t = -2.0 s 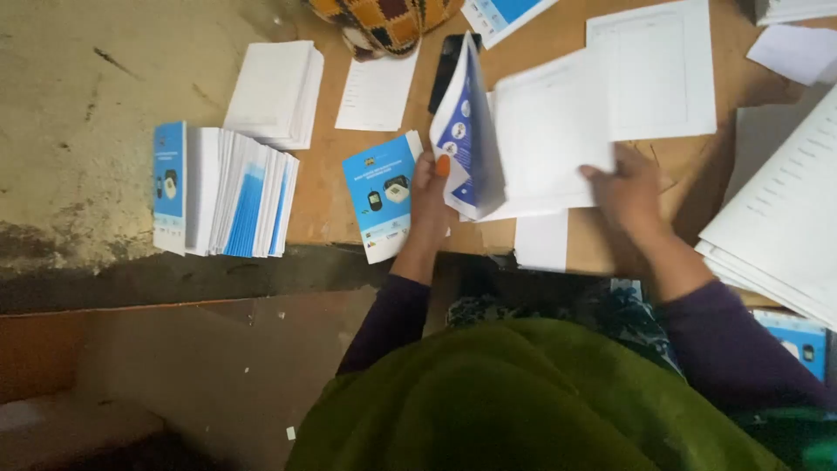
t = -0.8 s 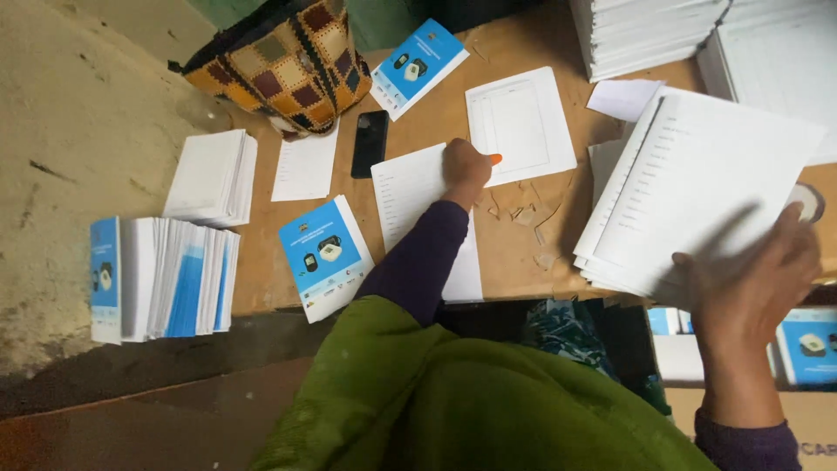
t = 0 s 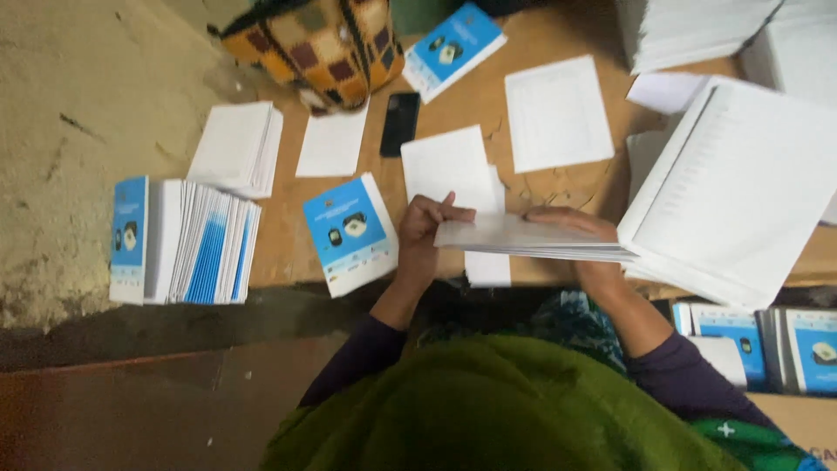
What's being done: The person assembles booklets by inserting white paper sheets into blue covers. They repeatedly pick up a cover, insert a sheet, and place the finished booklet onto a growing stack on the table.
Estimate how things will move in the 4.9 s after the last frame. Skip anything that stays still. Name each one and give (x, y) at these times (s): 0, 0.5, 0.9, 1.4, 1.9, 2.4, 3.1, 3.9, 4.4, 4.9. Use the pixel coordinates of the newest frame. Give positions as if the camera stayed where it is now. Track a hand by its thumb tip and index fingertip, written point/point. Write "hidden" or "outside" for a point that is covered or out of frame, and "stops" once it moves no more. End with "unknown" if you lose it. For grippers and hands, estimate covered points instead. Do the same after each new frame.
folded white form sheet: (445, 170) (445, 170) (447, 178) (406, 167) (491, 167) (777, 161) (614, 196) stops
folded white form sheet: hidden hidden hidden hidden (438, 152) (438, 152) (438, 152) (438, 152) (433, 176) (407, 166)
bundle of white table-printed pages: (534, 235) (545, 158) (601, 143) (479, 166) hidden hidden hidden hidden hidden hidden
bundle of white table-printed pages: (558, 114) (558, 114) (558, 114) (558, 114) (558, 114) (575, 98) (575, 82) (488, 244) (557, 139) (503, 130)
left hand: (454, 217)/(434, 223) (475, 243)/(456, 207) (484, 210)/(462, 208) (392, 194)/(392, 184) (458, 184)/(448, 171) (561, 130)/(519, 127) (521, 143)/(500, 132) (445, 228)/(433, 234) (491, 215)/(453, 206) (384, 190)/(389, 186)
right hand: (583, 245)/(535, 221) (569, 205)/(579, 193) (620, 189)/(647, 216) (507, 186)/(529, 167) (553, 184)/(539, 161) (756, 233)/outside (633, 197)/(686, 140) (537, 250)/(524, 208) (602, 191)/(624, 213) (543, 177)/(558, 153)

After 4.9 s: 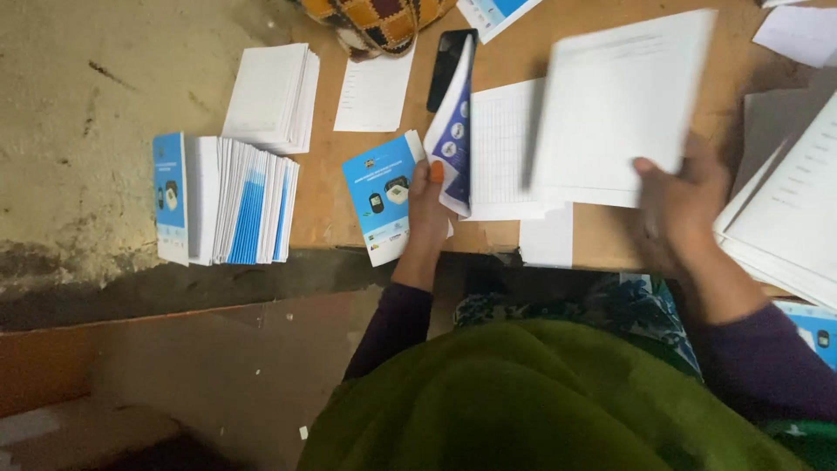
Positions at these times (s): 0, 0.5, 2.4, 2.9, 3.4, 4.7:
folded white form sheet: (468, 137) (495, 147) (546, 146) (557, 186) outside (835, 200)
left hand: (438, 165)/(443, 157) (467, 167)/(439, 148) (506, 160)/(490, 125) (523, 179)/(506, 165) (513, 154)/(489, 135) (511, 150)/(493, 141)
right hand: (638, 160)/(663, 131) (543, 187)/(547, 149) unknown

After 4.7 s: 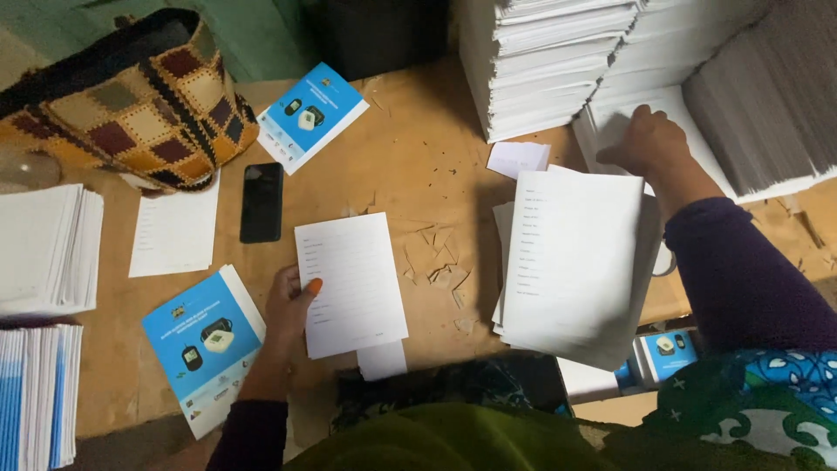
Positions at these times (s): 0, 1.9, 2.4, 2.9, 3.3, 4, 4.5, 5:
folded white form sheet: (351, 284) (319, 285) (251, 319) (265, 333) (265, 333) (265, 333) (284, 321) (280, 315)
bundle of white table-printed pages: (641, 131) (498, 190) (386, 262) (388, 273) (395, 272) (384, 392) (413, 234) (408, 242)
left hand: (321, 279)/(305, 269) (278, 290)/(262, 283) (217, 330)/(187, 311) (366, 304)/(348, 282) (361, 302)/(352, 290) (279, 408)/(289, 411) (331, 369)/(291, 360) (333, 357)/(306, 357)
right hand: (596, 157)/(641, 122) (481, 184)/(498, 178) (358, 302)/(354, 285) (436, 292)/(441, 272) (391, 315)/(442, 257) (437, 397)/(393, 331) (445, 291)/(456, 281) (440, 294)/(444, 279)

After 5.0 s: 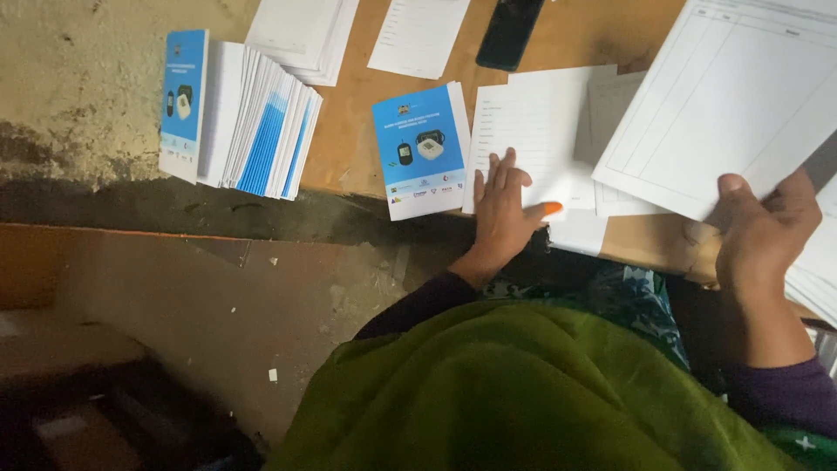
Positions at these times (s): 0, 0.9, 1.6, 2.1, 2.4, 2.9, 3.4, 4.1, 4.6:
folded white form sheet: (526, 141) (563, 148) outside outside stops
folded white form sheet: hidden hidden (581, 118) (581, 118) (581, 118) (581, 118) (566, 133) (575, 140) (585, 151)
bundle of white table-printed pages: (612, 124) (612, 124) (612, 124) (682, 140) (706, 117) (693, 208) (829, 98) (664, 135) hidden
left hand: (550, 207)/(526, 195) (517, 166)/(511, 151) (594, 144)/(543, 105) (630, 152)/(606, 149) (613, 155)/(612, 134) (584, 189)/(607, 182) (607, 195)/(578, 182) (516, 158)/(518, 152) (541, 162)/(525, 139)
right hand: (728, 183)/(750, 166) (651, 182)/(627, 172) outside (665, 245)/(657, 205) (699, 196)/(804, 146) (718, 206)/(698, 196) (796, 190)/(818, 194) (659, 198)/(669, 180) (648, 208)/(629, 192)

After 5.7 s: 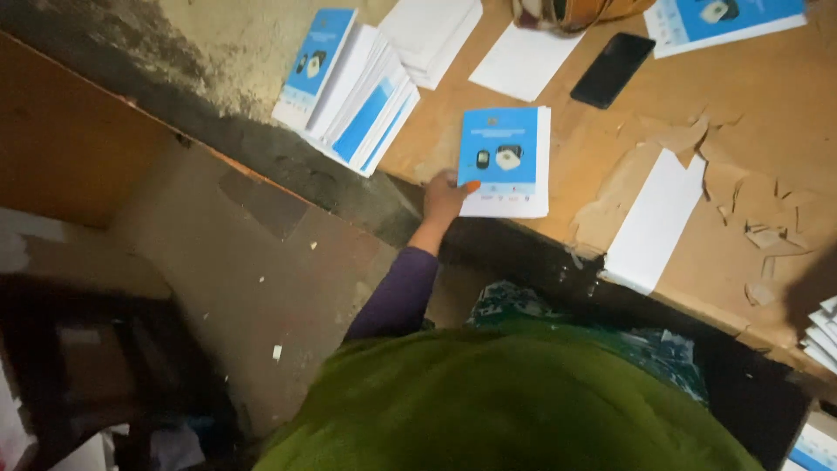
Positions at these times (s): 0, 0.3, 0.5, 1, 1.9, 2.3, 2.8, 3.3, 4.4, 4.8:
blue booklet cover: (504, 161) (497, 144) (583, 160) (712, 222) (692, 184) (654, 164) (640, 151) (668, 182) (684, 182) (700, 190)
blue booklet cover: hidden hidden hidden hidden (742, 219) (738, 228) (718, 206) (747, 202) (662, 183) (662, 183)
left hand: (478, 180)/(459, 180) (455, 169)/(451, 157) (528, 182)/(515, 157) (631, 241)/(628, 212) (697, 230)/(691, 212) (666, 201)/(653, 191) (642, 189)/(643, 185) (663, 203)/(679, 182) (670, 199)/(680, 153) (693, 214)/(696, 191)

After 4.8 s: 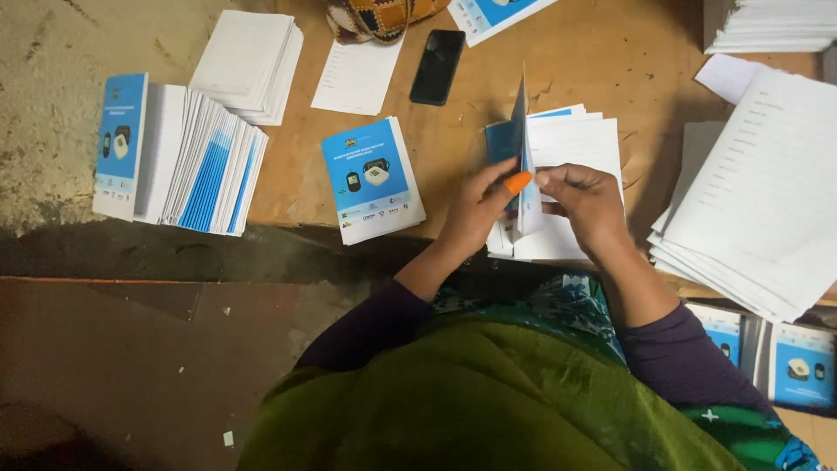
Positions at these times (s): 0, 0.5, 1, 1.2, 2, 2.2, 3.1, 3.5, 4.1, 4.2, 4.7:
blue booklet cover: (519, 157) (472, 120) (554, 130) (549, 165) (553, 173) (558, 168) (583, 137) stops
blue booklet cover: (565, 177) (572, 171) (510, 125) stops
blue booklet cover: (373, 179) (373, 179) (373, 179) (373, 179) (373, 179) (357, 175) (472, 175) (543, 177) (528, 183) stops
left hand: (521, 181)/(519, 157) (439, 130)/(417, 103) (471, 159)/(470, 134) (491, 175)/(489, 149) (417, 175)/(407, 157) (354, 184)/(338, 189) (451, 177)/(428, 142) (527, 187)/(487, 151) (561, 217)/(538, 156) (560, 224)/(538, 157) (556, 211)/(538, 145)
right hand: (538, 174)/(537, 183) (616, 204)/(611, 177) (764, 169)/(813, 135) (667, 177)/(696, 119) (590, 206)/(593, 165) (591, 197)/(594, 166) (526, 206)/(518, 198) (585, 201)/(585, 198) (555, 201)/(553, 200) (564, 192)/(555, 201) (560, 199)/(559, 206)

